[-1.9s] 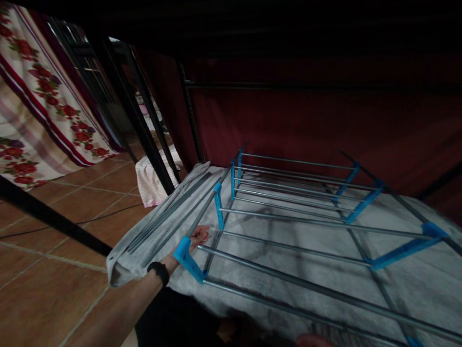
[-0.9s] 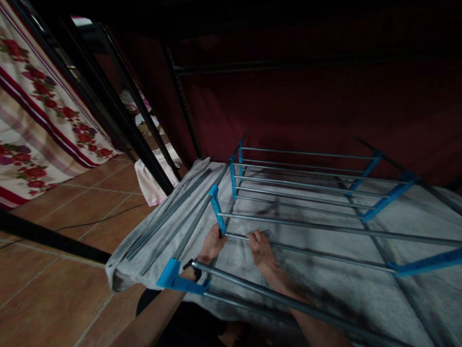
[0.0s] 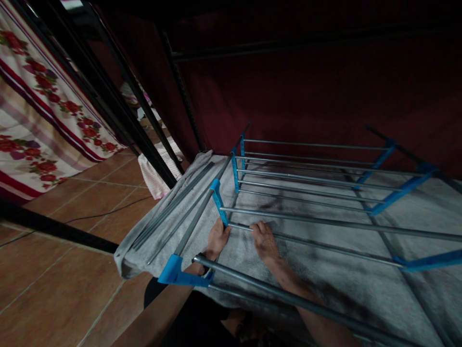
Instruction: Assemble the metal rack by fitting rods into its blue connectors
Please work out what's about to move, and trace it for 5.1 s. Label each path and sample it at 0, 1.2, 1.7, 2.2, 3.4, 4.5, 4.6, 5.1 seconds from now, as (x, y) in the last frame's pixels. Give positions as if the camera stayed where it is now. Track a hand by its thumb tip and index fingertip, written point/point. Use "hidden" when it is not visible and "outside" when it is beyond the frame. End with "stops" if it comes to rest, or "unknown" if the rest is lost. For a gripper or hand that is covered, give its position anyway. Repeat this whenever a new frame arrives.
metal rack with blue connectors: (303, 222) (295, 217) (292, 214) (297, 219) (308, 223) (311, 216) stops
left hand: (233, 228)/(231, 222) (230, 223)/(228, 221) (231, 227)/(228, 219) (230, 225)/(228, 222) (214, 207)/(217, 203) (218, 181)/(227, 182) stops
right hand: (255, 233)/(249, 232) (248, 230)/(248, 229) (249, 231)/(248, 229) (247, 231)/(249, 229) (289, 345)/(265, 335) (245, 204)/(241, 205) (245, 203)/(241, 204) (250, 200)/(243, 202)

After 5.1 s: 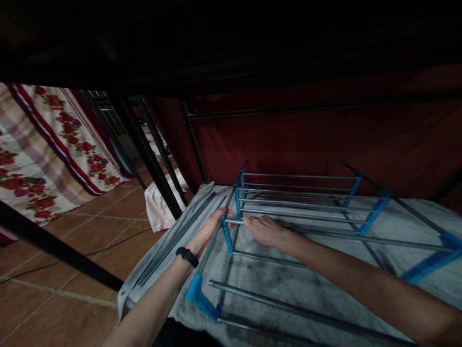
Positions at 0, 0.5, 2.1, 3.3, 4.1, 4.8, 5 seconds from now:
metal rack with blue connectors: (305, 236) (304, 237) (312, 246) (306, 255) (306, 252) (311, 246) (311, 242)
left hand: (226, 209)/(232, 212) (226, 209)/(232, 213) (213, 261)/(218, 258) (207, 264)/(217, 271) (208, 262)/(218, 267) (200, 256)/(218, 263) (197, 233)/(210, 241)
right hand: (253, 225)/(247, 227) (241, 228)/(245, 225) (238, 308)/(238, 300) (243, 310)/(236, 306) (241, 313)/(236, 308) (231, 312)/(234, 308) (245, 256)/(244, 251)

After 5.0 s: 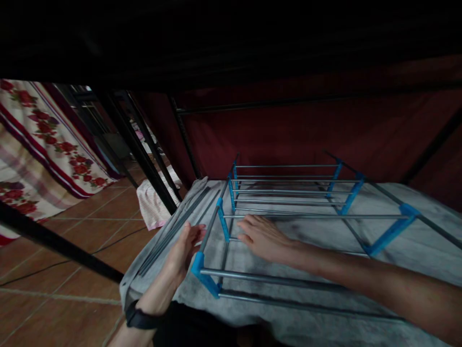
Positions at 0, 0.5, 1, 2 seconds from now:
metal rack with blue connectors: (295, 220) (293, 215) (294, 210) (294, 210)
left hand: (193, 220)/(206, 227) (225, 198)/(227, 206) (225, 200)/(225, 203) (226, 199)/(225, 202)
right hand: (238, 236)/(237, 233) (242, 216)/(242, 218) (242, 210)/(242, 212) (242, 212)/(242, 214)

